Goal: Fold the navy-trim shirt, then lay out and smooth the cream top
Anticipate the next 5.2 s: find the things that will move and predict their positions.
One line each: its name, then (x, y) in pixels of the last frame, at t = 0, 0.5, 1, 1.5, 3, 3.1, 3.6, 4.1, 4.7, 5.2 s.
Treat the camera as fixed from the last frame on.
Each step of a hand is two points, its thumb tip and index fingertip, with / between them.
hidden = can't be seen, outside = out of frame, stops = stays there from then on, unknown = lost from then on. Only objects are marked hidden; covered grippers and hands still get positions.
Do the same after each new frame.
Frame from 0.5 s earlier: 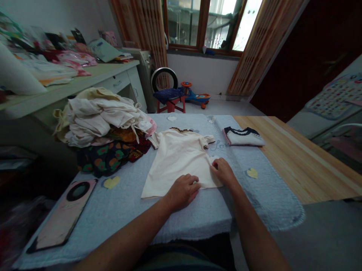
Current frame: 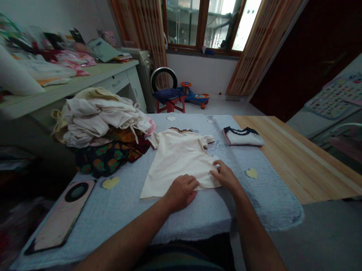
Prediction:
cream short-sleeved top with dark trim: (179, 159) (179, 159) (180, 159) (182, 159) hidden (184, 163) (187, 163) (183, 164) (179, 165) (179, 165)
left hand: (195, 193)/(198, 189) (196, 193)/(199, 186) (192, 189)/(195, 189) (170, 192)/(176, 189) (176, 159)/(178, 154) (179, 158)/(181, 150) (182, 159)/(183, 149) (182, 159)/(183, 153) (170, 133)/(171, 128) (169, 135)/(171, 133)
right hand: (212, 172)/(212, 165) (213, 171)/(212, 170) (215, 173)/(214, 174) (220, 182)/(218, 178) unknown

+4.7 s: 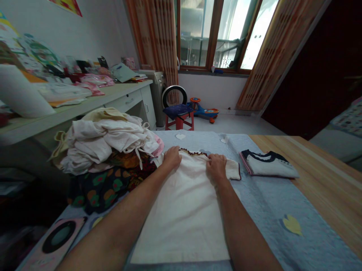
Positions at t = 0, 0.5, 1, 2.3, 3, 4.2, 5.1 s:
left hand: (179, 155)/(181, 149) (177, 158)/(180, 154) (177, 150)/(180, 149) (166, 152)/(168, 151) (186, 168)/(184, 158) (196, 167)/(194, 158) (179, 155)/(179, 147)
right hand: (209, 161)/(208, 159) (208, 161)/(208, 162) (214, 155)/(212, 153) (198, 167)/(201, 157) (203, 164)/(208, 156) (208, 153)/(207, 151) (208, 152)/(207, 152)

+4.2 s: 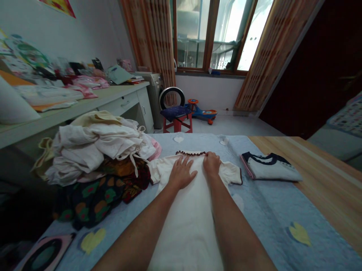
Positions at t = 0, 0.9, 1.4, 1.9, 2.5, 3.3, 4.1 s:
left hand: (196, 172)/(193, 161) (177, 159)/(178, 150) (178, 158)/(181, 156) (179, 159)/(181, 157) (180, 158)/(182, 156) (184, 163)/(183, 151) unknown

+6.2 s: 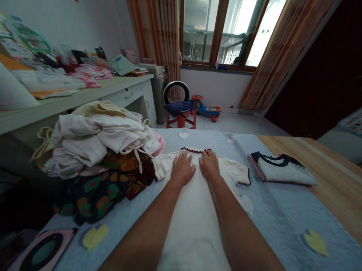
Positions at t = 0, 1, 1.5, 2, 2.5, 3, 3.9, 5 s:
cream short-sleeved top with dark trim: (194, 202) (200, 198) (200, 198) (200, 198) (202, 199) (204, 201) (200, 203) (200, 203)
left hand: (194, 166)/(192, 157) (198, 167)/(192, 156) (198, 167)/(192, 156) (198, 167)/(192, 156) (198, 167)/(192, 156) (198, 167)/(192, 156) (196, 185)/(198, 172) (197, 190)/(189, 175)
right hand: (201, 158)/(202, 154) (208, 167)/(217, 158) (207, 163)/(209, 155) (218, 166)/(220, 158) (236, 165)/(236, 164) (239, 161)/(236, 159) (225, 169)/(225, 168) (207, 183)/(205, 175)

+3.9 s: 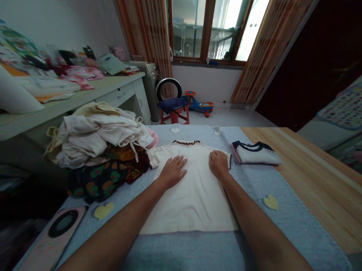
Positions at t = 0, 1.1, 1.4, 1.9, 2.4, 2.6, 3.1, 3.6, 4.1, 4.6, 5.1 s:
left hand: (185, 171)/(187, 161) (186, 175)/(180, 164) (187, 177)/(181, 164) (175, 169)/(169, 160) (169, 166)/(166, 159) (161, 166)/(164, 159) (165, 161)/(165, 155) (168, 156)/(161, 150) (176, 154)/(173, 146) (153, 168)/(158, 158) (140, 169)/(146, 164)
right hand: (210, 157)/(210, 156) (194, 168)/(193, 162) (196, 168)/(198, 160) (194, 170)/(195, 161) (189, 158)/(187, 157) (187, 161)/(186, 157) stops

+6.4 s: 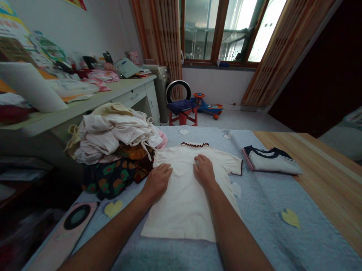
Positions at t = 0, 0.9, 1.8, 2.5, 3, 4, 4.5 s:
left hand: (167, 175)/(172, 171) (188, 186)/(186, 170) (191, 174)/(186, 161) (186, 170)/(182, 159) (186, 169)/(180, 158) (182, 153)/(183, 149) (184, 154)/(183, 147)

